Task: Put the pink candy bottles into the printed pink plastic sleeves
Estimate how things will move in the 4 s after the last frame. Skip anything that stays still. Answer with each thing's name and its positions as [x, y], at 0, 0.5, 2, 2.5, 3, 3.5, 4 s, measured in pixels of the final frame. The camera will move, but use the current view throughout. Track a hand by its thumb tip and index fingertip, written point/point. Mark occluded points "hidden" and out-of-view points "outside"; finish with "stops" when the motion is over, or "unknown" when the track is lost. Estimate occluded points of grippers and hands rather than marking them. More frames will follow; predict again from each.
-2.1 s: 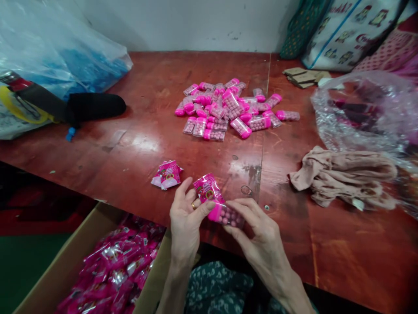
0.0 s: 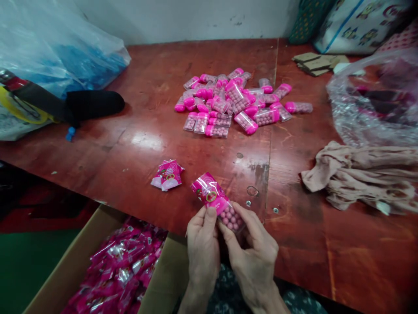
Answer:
clear candy bottle with pink cap: [228, 215] [226, 215] [223, 218] [221, 215] [218, 213] [169, 227] hidden
printed pink plastic sleeve: [209, 193] [212, 192] [204, 198] [207, 201] [212, 200] [165, 224] hidden
left hand: [214, 206]/[222, 216] [223, 206]/[234, 202] [215, 201]/[223, 204] [220, 203]/[225, 206] [215, 203]/[223, 210] [162, 227]/[180, 230] unknown
right hand: [229, 224]/[229, 206] [226, 223]/[228, 206] [222, 227]/[228, 201] [223, 225]/[230, 199] [217, 229]/[221, 200] [224, 229]/[224, 207] [319, 179]/[319, 192]

